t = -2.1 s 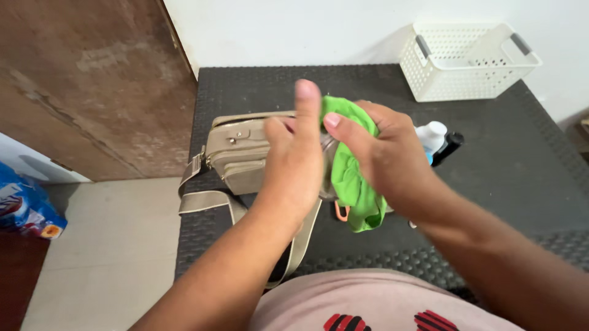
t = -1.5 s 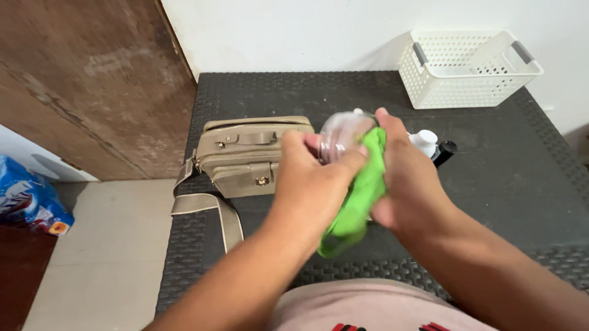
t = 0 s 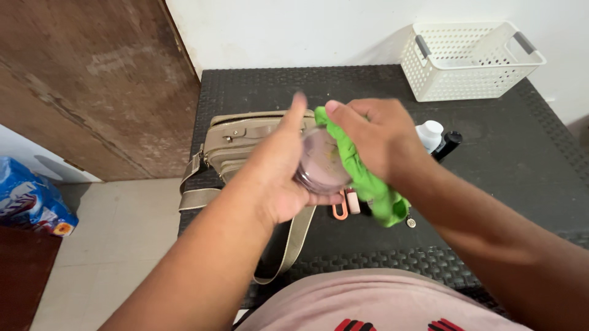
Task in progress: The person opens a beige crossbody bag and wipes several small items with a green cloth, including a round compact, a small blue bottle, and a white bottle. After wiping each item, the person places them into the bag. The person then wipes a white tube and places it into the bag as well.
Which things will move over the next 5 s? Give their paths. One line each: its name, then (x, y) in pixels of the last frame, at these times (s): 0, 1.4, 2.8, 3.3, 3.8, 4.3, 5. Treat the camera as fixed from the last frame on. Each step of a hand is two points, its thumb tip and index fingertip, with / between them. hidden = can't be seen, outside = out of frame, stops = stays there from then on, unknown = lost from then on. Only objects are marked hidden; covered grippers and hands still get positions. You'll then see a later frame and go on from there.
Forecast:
round clear pink compact: (322, 162) (333, 172) (309, 164) (327, 191) (313, 173) (327, 181) hidden
green cloth: (363, 175) (353, 161) (331, 157) (344, 182) (351, 187) (358, 185) (350, 183)
left hand: (301, 110)/(334, 134) (300, 116)/(350, 151) (292, 119)/(322, 133) (288, 130)/(333, 140) (293, 133)/(310, 137) (305, 140)/(322, 147) (302, 97)/(334, 129)
right hand: (335, 112)/(351, 136) (347, 84)/(337, 114) (319, 152)/(328, 138) (303, 114)/(319, 105) (325, 133)/(337, 139) (334, 131)/(342, 139) (350, 134)/(339, 135)

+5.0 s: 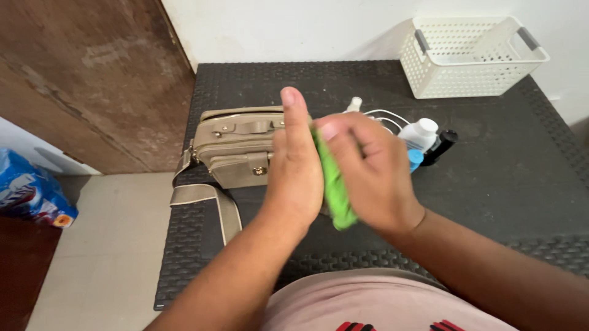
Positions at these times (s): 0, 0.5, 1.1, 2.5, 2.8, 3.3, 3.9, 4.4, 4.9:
round clear pink compact: hidden hidden (324, 183) (307, 138) (307, 148) (332, 158) (317, 120) (318, 113) (302, 129)
green cloth: (334, 182) (325, 189) (340, 160) (333, 168) (325, 157) (365, 136) (342, 143) (337, 138) (323, 132)
left hand: (282, 94)/(321, 127) (269, 113)/(287, 131) (305, 98)/(333, 134) (282, 116)/(317, 115) (295, 133)/(327, 121) (344, 153)/(333, 134) (334, 137)/(307, 113) (342, 124)/(314, 97) (316, 139)/(310, 124)
right hand: (333, 132)/(323, 133) (309, 147)/(304, 151) (331, 111)/(334, 111) (323, 161)/(326, 145) (317, 173)/(322, 155) (385, 77)/(368, 99) (346, 81)/(335, 95) (347, 66)/(341, 84) (314, 91)/(325, 102)

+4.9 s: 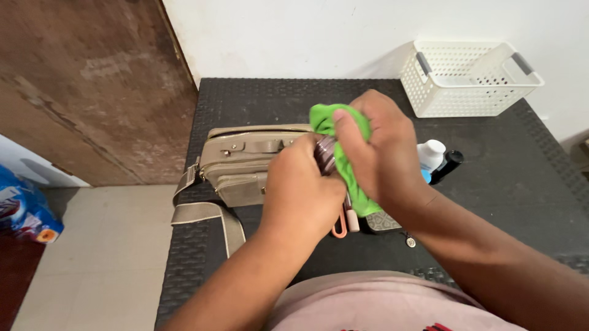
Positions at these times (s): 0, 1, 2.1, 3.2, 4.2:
round clear pink compact: (326, 154) (366, 165) (357, 161) (333, 179) hidden
green cloth: (346, 156) (389, 178) (379, 194) (358, 186) (345, 184)
left hand: (340, 164)/(334, 149) (388, 188)/(375, 180) (344, 143)/(363, 156) (330, 137)/(354, 147) (314, 137)/(346, 138)
right hand: (340, 116)/(348, 126) (396, 125)/(394, 145) (375, 182)/(365, 162) (362, 186)/(356, 167) (335, 148)/(331, 147)

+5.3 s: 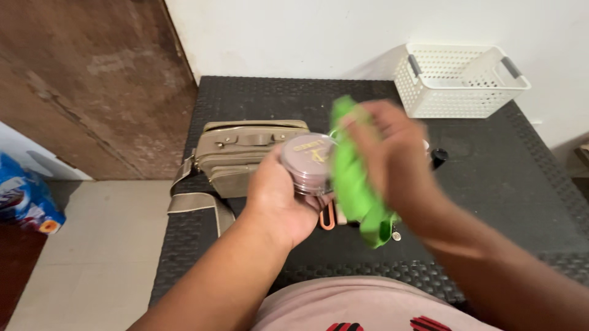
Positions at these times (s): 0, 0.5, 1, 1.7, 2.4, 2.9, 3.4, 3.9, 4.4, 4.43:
round clear pink compact: (309, 162) (328, 169) (287, 188) (314, 148) (280, 103) (260, 130) hidden hidden hidden hidden
green cloth: (357, 177) (367, 183) (472, 247) (438, 249) stops
beige crossbody bag: (245, 156) (245, 156) (245, 156) (245, 156) (259, 149) (254, 152) (251, 149) (255, 152) (259, 151) (258, 149)
left hand: (292, 141)/(322, 134) (321, 139)/(331, 141) (282, 164)/(276, 153) (310, 146)/(297, 119) (252, 191)/(251, 156) (247, 185)/(252, 158) (236, 166)/(238, 155) (249, 165)/(243, 145) (262, 160)/(249, 131) (266, 159)/(253, 131)
right hand: (352, 129)/(347, 132) (375, 127)/(365, 141) (449, 184)/(461, 191) (321, 161)/(320, 150) (288, 110)/(284, 86) (270, 138)/(264, 119) (244, 145)/(235, 136) (246, 142)/(238, 139) (366, 165)/(369, 158) (377, 167)/(383, 163)

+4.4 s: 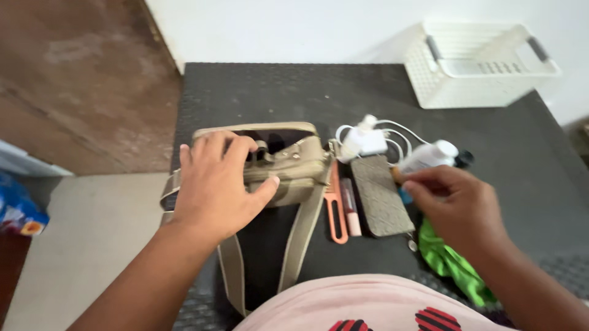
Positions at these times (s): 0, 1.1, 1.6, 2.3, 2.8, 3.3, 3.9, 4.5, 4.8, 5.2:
green cloth: (451, 265) (451, 265) (455, 207) (374, 191) (368, 182) (361, 197) (395, 222) (379, 202) (378, 201) (384, 201)
small blue bottle: (406, 195) (397, 176) (368, 185) (357, 181) (348, 188) (347, 163) (359, 199) (339, 174) (341, 175) (349, 176)
left hand: (274, 184)/(256, 149) (442, 215)/(414, 200) (409, 218)/(398, 225) (370, 203)/(366, 215) (349, 196)/(366, 221) (368, 215)/(342, 206) (386, 172)/(374, 176) (366, 171)/(351, 161) (379, 210)/(359, 180) (380, 212)/(361, 182)
right hand: (405, 186)/(409, 178) (464, 225)/(481, 202) (515, 200)/(482, 168) (375, 153)/(350, 166) (384, 155)/(365, 154) (389, 161)/(353, 162) (408, 185)/(361, 181) (374, 182)/(364, 185) (391, 167)/(367, 176) (419, 153)/(369, 176)

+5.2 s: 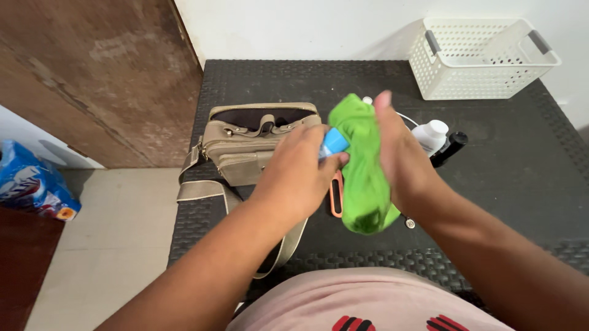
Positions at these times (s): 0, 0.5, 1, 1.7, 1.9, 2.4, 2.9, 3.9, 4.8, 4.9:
green cloth: (363, 165) (354, 159) (326, 144) (333, 168) (395, 180) (436, 235) stops
small blue bottle: (332, 143) (338, 138) (328, 154) (317, 173) (303, 143) (259, 149) (238, 78) (221, 101) (251, 108) (256, 109)
beige crossbody bag: (258, 143) (258, 143) (258, 143) (258, 143) (258, 143) (258, 143) (258, 143) (245, 132) (249, 125) (249, 125)
white bottle with orange base: (429, 137) (429, 137) (429, 137) (429, 137) (429, 137) (429, 137) (429, 137) (429, 137) (388, 123) (406, 131)
left hand: (342, 155)/(330, 132) (350, 143)/(335, 121) (295, 96)/(321, 94) (309, 131)/(335, 121) (294, 114)/(307, 123) (280, 143)/(264, 121) (260, 122)/(226, 87) (230, 131)/(224, 127) (270, 140)/(268, 115) (312, 152)/(314, 127)
right hand: (371, 101)/(335, 126) (373, 105)/(351, 108) (319, 141)/(317, 103) (325, 143)/(326, 134) (381, 150)/(388, 133) (389, 177)/(398, 164) (283, 86)/(285, 71) (244, 124)/(250, 110) (408, 139)/(411, 111) (418, 140)/(421, 120)

